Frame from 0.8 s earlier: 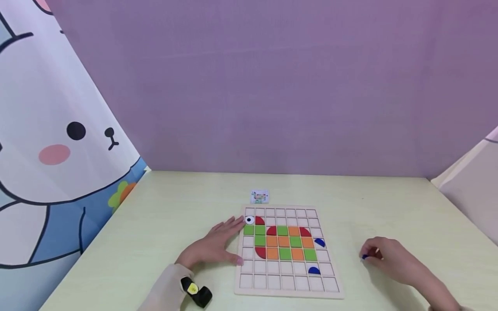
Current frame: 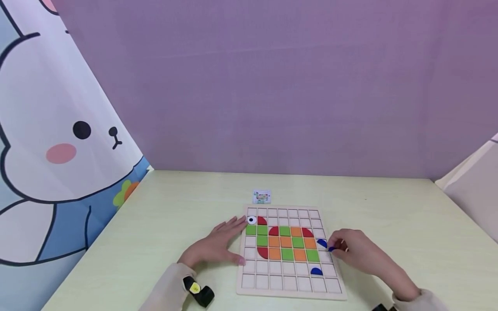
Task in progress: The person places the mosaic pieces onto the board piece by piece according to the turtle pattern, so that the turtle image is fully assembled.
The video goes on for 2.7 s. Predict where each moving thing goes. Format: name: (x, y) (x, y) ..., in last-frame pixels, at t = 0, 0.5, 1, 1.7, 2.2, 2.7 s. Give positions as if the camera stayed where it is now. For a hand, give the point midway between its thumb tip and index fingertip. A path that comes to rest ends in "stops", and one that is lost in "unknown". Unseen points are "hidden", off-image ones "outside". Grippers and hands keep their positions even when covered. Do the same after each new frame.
small blue mosaic piece: (331, 249) (310, 252) (290, 253) (270, 264) (271, 266) hidden
right hand: (329, 253) (307, 256) (287, 257) (265, 268) (268, 271) unknown

